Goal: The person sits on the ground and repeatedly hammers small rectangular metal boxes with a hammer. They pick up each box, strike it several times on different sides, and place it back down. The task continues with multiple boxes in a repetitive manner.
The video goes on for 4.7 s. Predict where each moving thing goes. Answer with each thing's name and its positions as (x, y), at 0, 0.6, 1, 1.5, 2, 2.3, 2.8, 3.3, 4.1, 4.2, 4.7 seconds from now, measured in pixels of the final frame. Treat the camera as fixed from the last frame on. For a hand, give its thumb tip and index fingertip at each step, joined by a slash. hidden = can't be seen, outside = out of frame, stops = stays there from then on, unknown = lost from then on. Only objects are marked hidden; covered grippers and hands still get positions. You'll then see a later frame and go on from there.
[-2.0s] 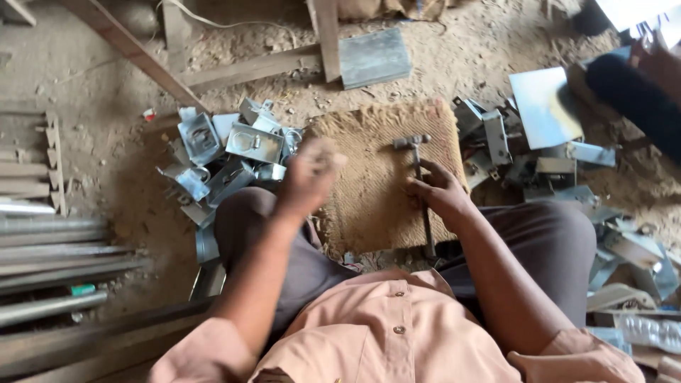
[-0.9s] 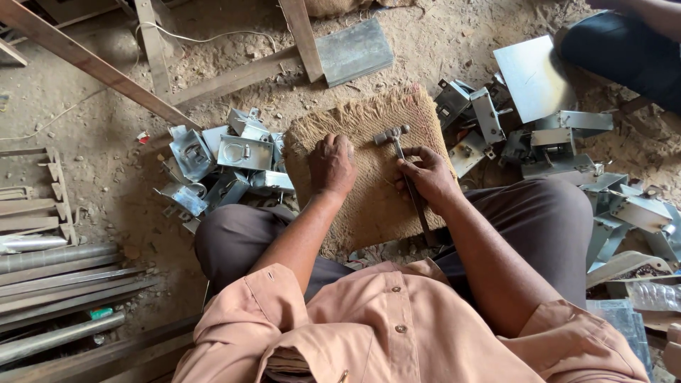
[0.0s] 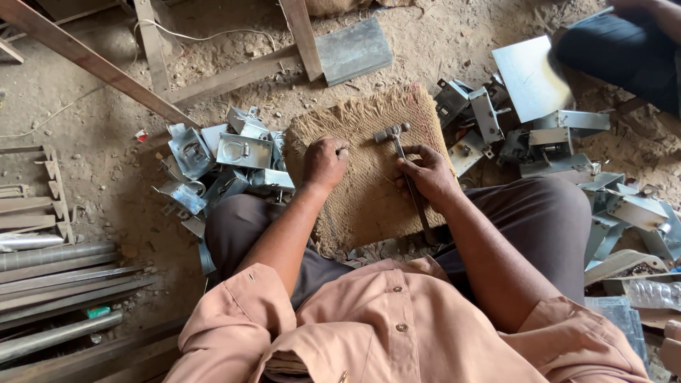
ball-peen hammer: (404, 166) (404, 164) (405, 164) (403, 164) (403, 164) (401, 163) (393, 165) (372, 166) (356, 182) (355, 181) (366, 175)
left hand: (344, 149)/(347, 148) (338, 148)/(339, 151) (282, 163)/(284, 163) (288, 166)/(289, 168) (285, 162)/(286, 167) (310, 173)/(312, 177) (337, 170)/(336, 177) (330, 163)/(329, 165) (318, 157)/(322, 162) stops
right hand: (400, 159)/(400, 152) (400, 159)/(399, 152) (400, 158)/(401, 151) (400, 161)/(400, 155) (399, 160)/(398, 153) (399, 162)/(397, 152) (396, 168)/(393, 151) (377, 190)/(378, 161) (372, 202)/(365, 172) (370, 202)/(364, 174) (377, 202)/(371, 176)

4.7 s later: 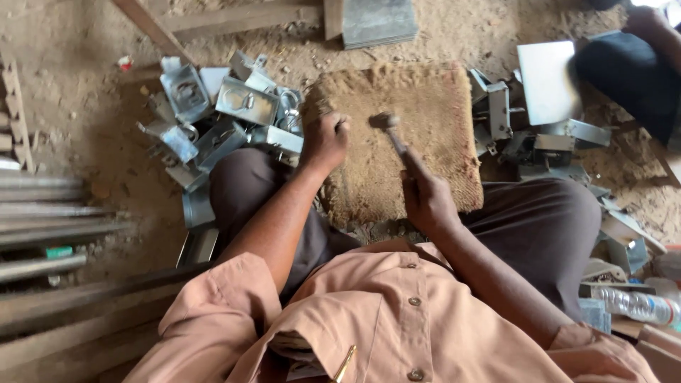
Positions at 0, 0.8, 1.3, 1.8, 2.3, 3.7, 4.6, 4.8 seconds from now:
ball-peen hammer: (401, 149) (414, 146) (414, 146) (414, 146) (414, 146) (414, 146) (408, 158) (420, 147)
rectangular metal box with latch tab: (618, 228) (618, 228) (618, 228) (618, 228) (576, 210) (261, 123) (304, 126) (303, 126)
left hand: (346, 123)/(347, 123) (483, 169)/(475, 139) (486, 165)/(473, 142) (485, 165)/(473, 142) (457, 197)/(443, 167) (233, 111)/(243, 106) (285, 107)/(266, 96) (285, 108)/(271, 95)
right hand: (405, 179)/(404, 151) (638, 190)/(629, 188) (567, 224)/(566, 232) (561, 232)/(561, 242) (579, 211)/(576, 215) (431, 145)/(434, 133) (413, 182)/(413, 168) (427, 188)/(430, 152)

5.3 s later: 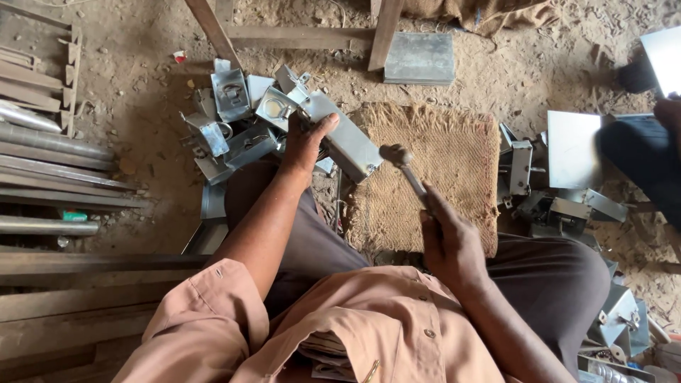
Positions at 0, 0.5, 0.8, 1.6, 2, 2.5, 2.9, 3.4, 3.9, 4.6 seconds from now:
ball-peen hammer: (415, 184) (398, 205) (493, 242) (457, 174) (468, 168) (418, 175) (569, 223) (452, 157) (437, 123) (455, 156)
rectangular metal box with latch tab: (343, 138) (341, 139) (339, 139) (349, 126) (366, 128) (366, 134) (365, 131) (369, 131) (398, 179) (403, 184)
left hand: (334, 118)/(317, 105) (332, 119)/(318, 107) (329, 120)/(317, 108) (355, 122)/(314, 75) (377, 160)/(352, 100) (378, 162)/(352, 105) (374, 165)/(350, 104) (384, 170)/(331, 100) (397, 212)/(401, 161) (392, 199)/(358, 150)
right hand: (427, 218)/(430, 185) (408, 224)/(408, 203) (432, 223)/(433, 218) (452, 201)/(453, 197) (470, 200)/(474, 170) (441, 211)/(443, 179) (473, 210)/(486, 184) (438, 186)/(440, 186) (416, 161)/(432, 162) (429, 186)/(444, 182)

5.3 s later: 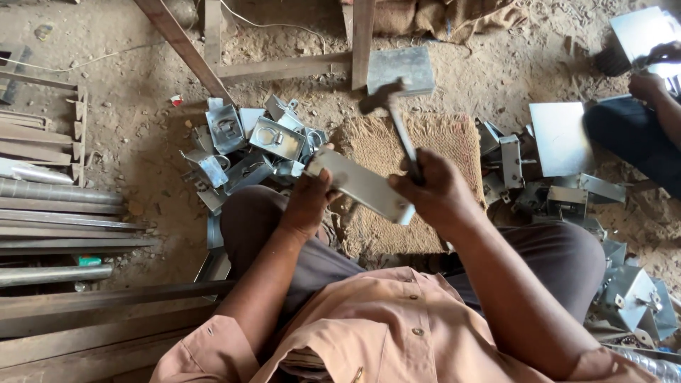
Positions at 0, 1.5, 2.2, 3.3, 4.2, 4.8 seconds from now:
ball-peen hammer: (402, 134) (407, 184) (421, 191) (431, 183) (444, 193) (447, 193)
rectangular metal box with latch tab: (360, 186) (323, 163) (337, 163) (379, 143) stops
left hand: (327, 171)/(331, 158) (304, 140)/(296, 134) (327, 149)/(305, 130) (400, 170)/(380, 118) (398, 168)/(372, 115) (399, 165)/(370, 115)
right hand: (392, 183)/(404, 181) (413, 205)/(414, 206) (416, 207)/(417, 218) (455, 216)/(453, 179) (430, 209)/(432, 210) (432, 206)/(432, 212)

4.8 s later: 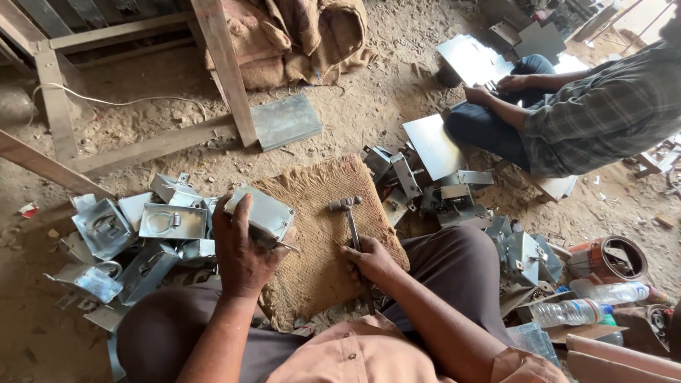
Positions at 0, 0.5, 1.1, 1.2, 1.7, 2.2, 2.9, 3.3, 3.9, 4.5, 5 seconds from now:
rectangular metal box with latch tab: (262, 216) (264, 216) (263, 216) (263, 216) (264, 216) (264, 215) (264, 214) (265, 214) (265, 216) (270, 219) (190, 239)
left hand: (295, 231)/(248, 193) (295, 230)/(249, 194) (295, 230)/(247, 195) (295, 230)/(247, 196) (295, 229)/(249, 195) (294, 229)/(249, 196) (295, 228)/(249, 195) (296, 229)/(249, 195) (297, 230)/(250, 195) (299, 233)/(246, 198) (150, 238)/(166, 230)

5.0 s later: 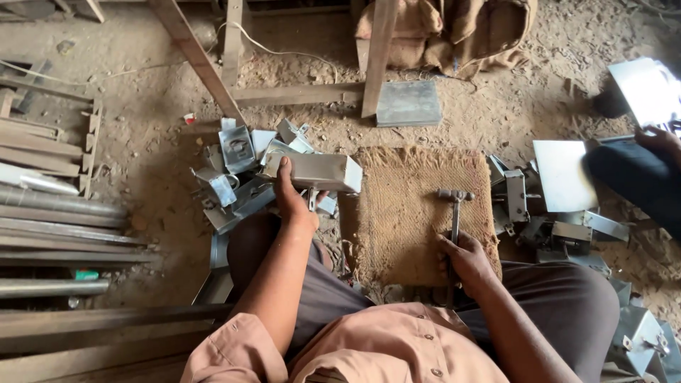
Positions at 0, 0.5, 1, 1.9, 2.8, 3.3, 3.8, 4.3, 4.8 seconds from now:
ball-peen hammer: (455, 224) (456, 226) (452, 225) (432, 237) stops
rectangular metal box with latch tab: (314, 172) (339, 181) (333, 177) (330, 173) (404, 212) (412, 175) stops
left hand: (287, 160)/(293, 161) (312, 164)/(317, 168) (308, 162)/(321, 162) (310, 155)/(320, 161) (435, 190)/(421, 144) (433, 131)/(430, 118) (441, 154)/(441, 152) stops
right hand: (439, 236)/(439, 241) (440, 238)/(440, 239) (436, 236)/(435, 242) (450, 224)/(480, 209) (472, 210)/(477, 215) (466, 200)/(471, 207) (469, 201)/(473, 210) stops

